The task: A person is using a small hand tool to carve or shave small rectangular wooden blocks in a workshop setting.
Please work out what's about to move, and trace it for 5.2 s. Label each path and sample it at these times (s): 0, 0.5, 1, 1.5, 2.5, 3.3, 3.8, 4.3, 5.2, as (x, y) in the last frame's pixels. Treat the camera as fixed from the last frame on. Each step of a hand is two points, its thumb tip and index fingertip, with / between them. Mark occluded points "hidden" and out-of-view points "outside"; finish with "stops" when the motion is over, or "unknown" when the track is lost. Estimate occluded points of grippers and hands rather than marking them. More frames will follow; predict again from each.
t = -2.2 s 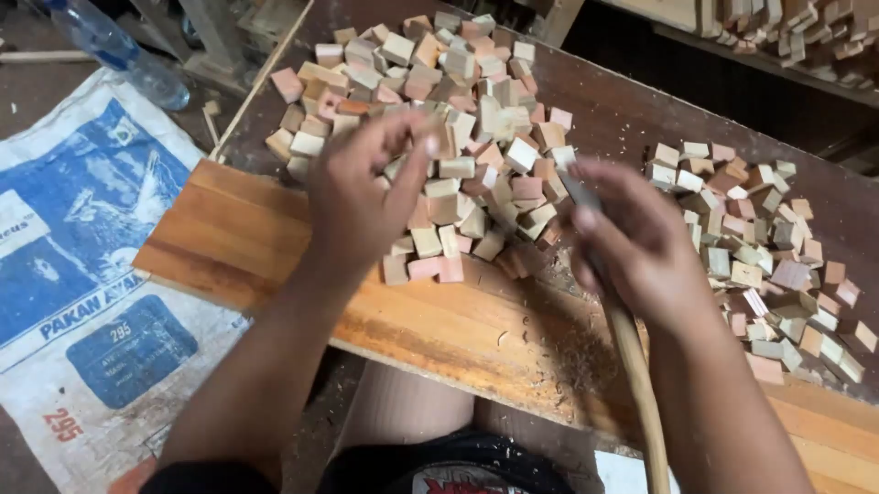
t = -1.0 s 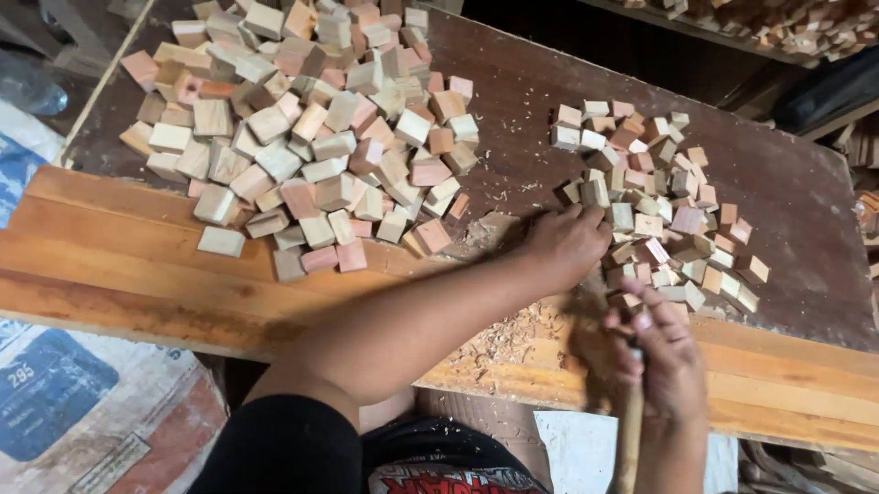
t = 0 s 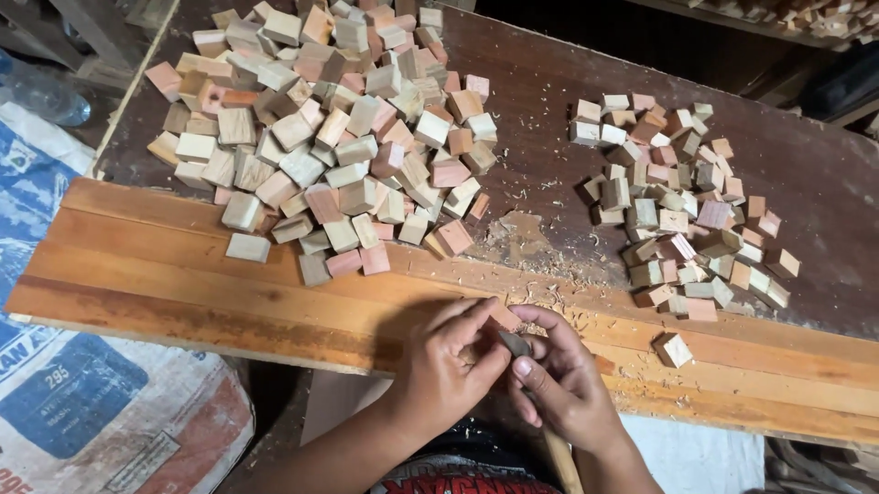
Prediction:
small pink wooden block: (504, 318) (505, 335) (500, 332) (511, 339) (501, 328) (510, 337) (497, 330) (512, 333) (502, 320)
left hand: (501, 350)/(492, 300) (510, 362)/(507, 315) (499, 356)/(498, 308) (500, 373)/(502, 329) (502, 356)/(507, 316) (502, 361)/(505, 332) (509, 360)/(501, 308) (504, 361)/(505, 319) (490, 328)/(488, 288)
right hand: (515, 363)/(510, 308) (534, 351)/(522, 314) (536, 352)/(525, 313) (527, 382)/(513, 318) (533, 366)/(520, 329) (533, 375)/(520, 325) (531, 366)/(521, 327) (530, 373)/(520, 315) (553, 358)/(534, 324)

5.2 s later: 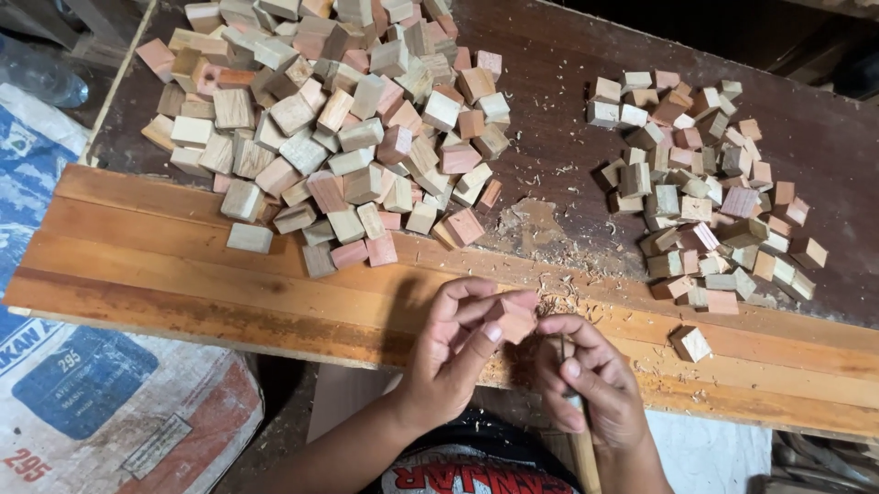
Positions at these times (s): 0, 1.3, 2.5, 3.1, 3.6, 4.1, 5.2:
carving knife with long wooden handle: (581, 442) (570, 434) (573, 449) (591, 422) (595, 417) (605, 406) (595, 419)
small pink wooden block: (512, 321) (511, 326) (525, 334) (545, 308) (547, 303) (559, 303) (546, 315)
left hand: (500, 330)/(498, 288) (514, 349)/(510, 314) (513, 361)/(521, 324) (541, 340)/(541, 298) (541, 332)/(541, 294) (545, 321)/(562, 287) (530, 312)/(549, 295)
right hand: (563, 360)/(544, 324) (539, 353)/(523, 309) (549, 372)/(535, 330) (564, 351)/(546, 285) (559, 345)/(548, 291) (590, 329)/(577, 285) (567, 346)/(555, 302)

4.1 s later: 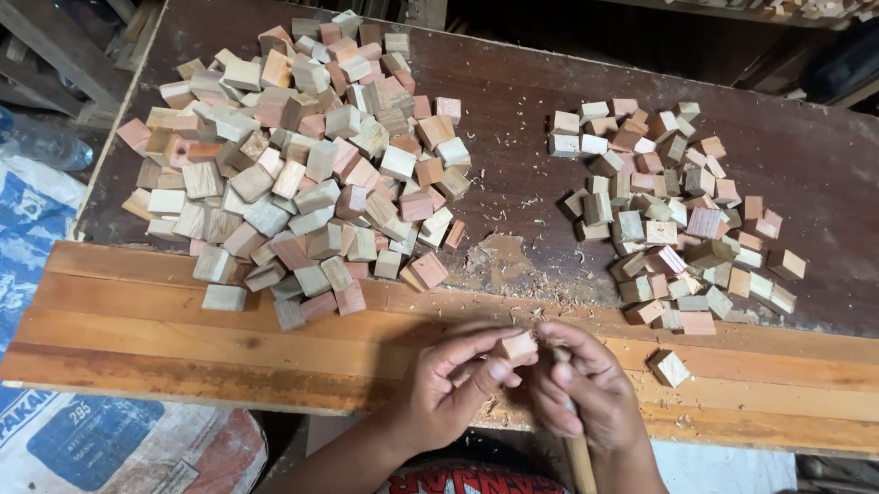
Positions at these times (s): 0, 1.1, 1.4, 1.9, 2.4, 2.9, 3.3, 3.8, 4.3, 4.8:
carving knife with long wooden handle: (577, 450) (567, 465) (594, 450) (540, 309) (715, 401) (710, 464) outside outside outside (561, 469)
small pink wooden block: (516, 350) (506, 362) (487, 322) hidden hidden hidden hidden hidden hidden hidden
small pale wooden block: (668, 368) (668, 368) (668, 368) (668, 368) (668, 368) (668, 368) (668, 368) (617, 358) (559, 348) (493, 336)
small peach wooden block: (644, 313) (644, 313) (644, 313) (644, 313) (644, 313) (644, 313) (644, 313) (666, 328) (692, 346) (674, 348)
left hand: (503, 370)/(519, 333) (489, 361)/(509, 340) (475, 321)/(483, 273) (409, 134)/(405, 126) (572, 288)/(560, 236) (663, 406)/(636, 337) (554, 434)/(529, 332) (710, 368)/(712, 363) (648, 353)/(660, 337) (495, 360)/(484, 310)
right hand: (558, 369)/(542, 324) (537, 388)/(522, 343) (572, 354)/(556, 315) (465, 183)/(468, 132) (713, 275)/(699, 212) (729, 369)/(718, 309) (782, 416)/(775, 355) (818, 413)/(818, 359) (770, 407)/(759, 350) (522, 386)/(511, 330)

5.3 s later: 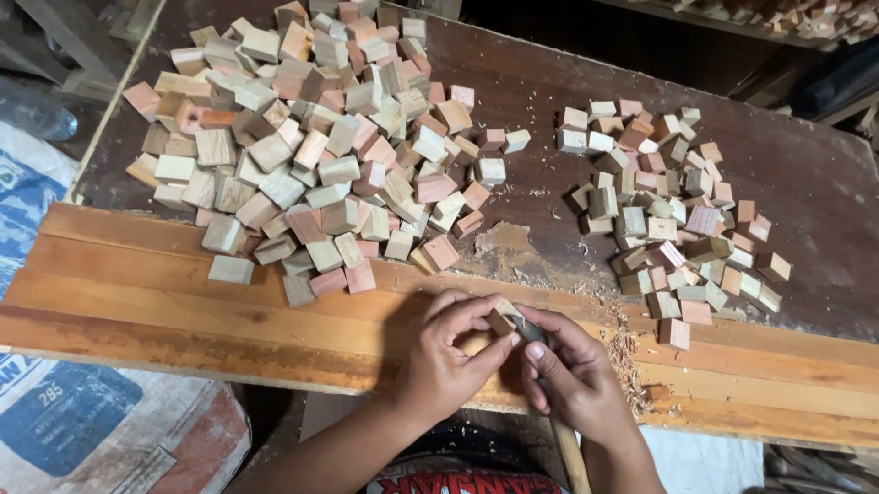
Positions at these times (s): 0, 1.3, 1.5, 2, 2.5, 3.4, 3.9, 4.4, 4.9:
carving knife with long wooden handle: (563, 434) (564, 440) (566, 446) (578, 461) (585, 455) (579, 456) (594, 454) (584, 452) (580, 443)
small pale wooden block: (503, 317) (507, 328) (513, 333) (530, 352) (527, 344) (538, 350) (540, 350) (516, 335) (528, 344)
left hand: (508, 344)/(501, 300) (504, 351)/(507, 307) (505, 359)/(503, 322) (519, 374)/(524, 339) (510, 347)/(520, 318) (527, 379)/(534, 337) (537, 377)/(526, 313) (520, 357)/(520, 320) (526, 357)/(523, 332)
right hand: (529, 351)/(514, 311) (542, 362)/(528, 303) (535, 370)/(518, 320) (556, 387)/(537, 339) (570, 372)/(560, 334) (556, 380)/(546, 334) (583, 371)/(574, 326) (563, 375)/(558, 316) (552, 364)/(537, 332)

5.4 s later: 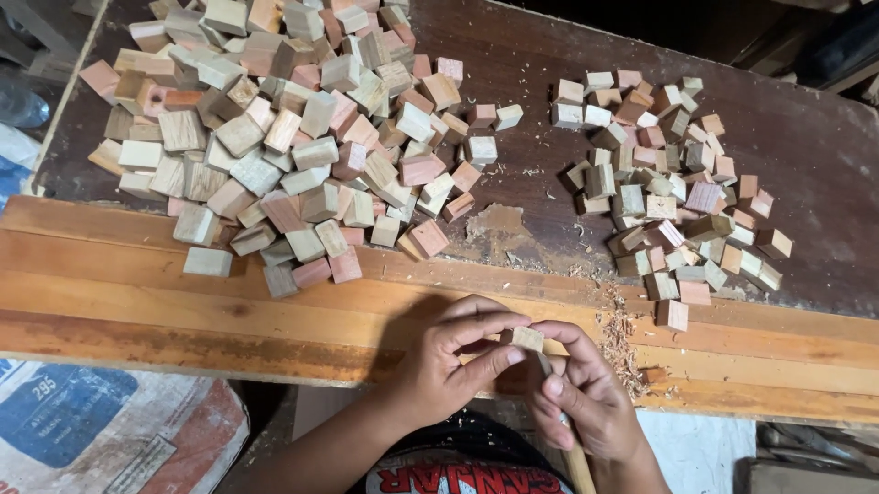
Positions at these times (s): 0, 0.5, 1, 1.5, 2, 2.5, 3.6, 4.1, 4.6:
carving knife with long wooden handle: (574, 453) (576, 450) (574, 456) (576, 444) (574, 465) (578, 452) (581, 422) (638, 436) (713, 467)
small pale wooden block: (526, 339) (527, 335) (530, 344) (527, 342) (516, 355) (519, 373) hidden hidden hidden
small peach wooden block: (672, 314) (672, 314) (672, 314) (672, 314) (672, 314) (672, 314) (672, 314) (672, 314) (634, 316)
left hand: (516, 358)/(526, 325) (537, 373)/(527, 319) (522, 373)/(526, 333) (516, 365)/(531, 321) (520, 380)/(515, 358) (524, 408)/(525, 380) (466, 171)/(458, 155) (576, 231)/(560, 253) (660, 329)/(678, 329)
right hand: (547, 378)/(532, 327) (551, 373)/(543, 331) (545, 384)/(535, 327) (559, 361)/(547, 323) (541, 391)/(524, 334) (558, 368)/(546, 337) (567, 326)/(553, 285) (656, 349)/(640, 298) (780, 389)/(767, 342)

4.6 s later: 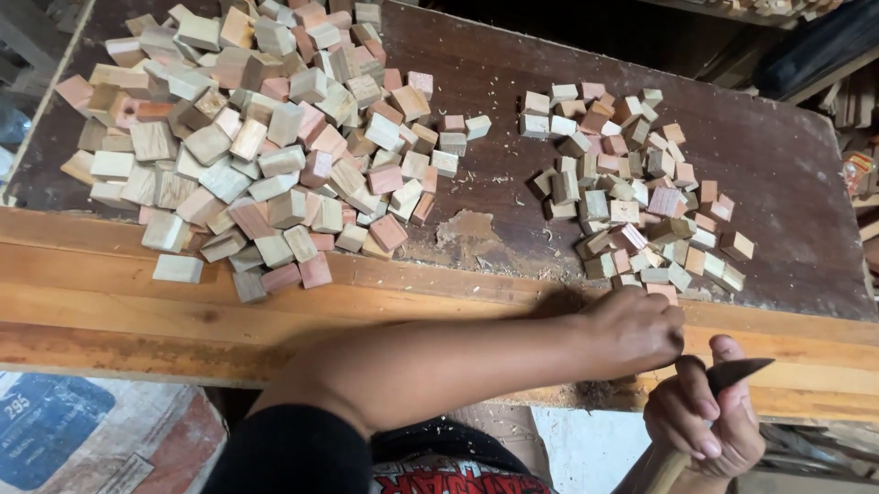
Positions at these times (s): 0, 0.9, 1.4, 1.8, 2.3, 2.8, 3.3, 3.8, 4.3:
carving knife with long wooden handle: (673, 464) (651, 451) (537, 448) (557, 448) (541, 457) (547, 452) (546, 465) (543, 456) (548, 461)
small peach wooden block: (595, 319) (515, 325) (499, 326) (503, 333) (500, 343) (502, 350) (499, 349) (497, 357) (505, 349)
left hand: (630, 331)/(647, 330) (509, 344)/(514, 313) (487, 347)/(491, 313) (499, 356)/(509, 319) (488, 364)/(490, 337) (489, 367)/(491, 342) (495, 380)/(494, 333) (494, 385)/(493, 351) (490, 362)/(499, 331)
right hand: (733, 384)/(718, 338) (668, 365)/(663, 315) (507, 367)/(506, 310) (550, 366)/(543, 312) (521, 384)/(511, 333) (531, 374)/(517, 336) (529, 388)/(517, 321) (525, 384)/(515, 343) (531, 387)/(519, 328)

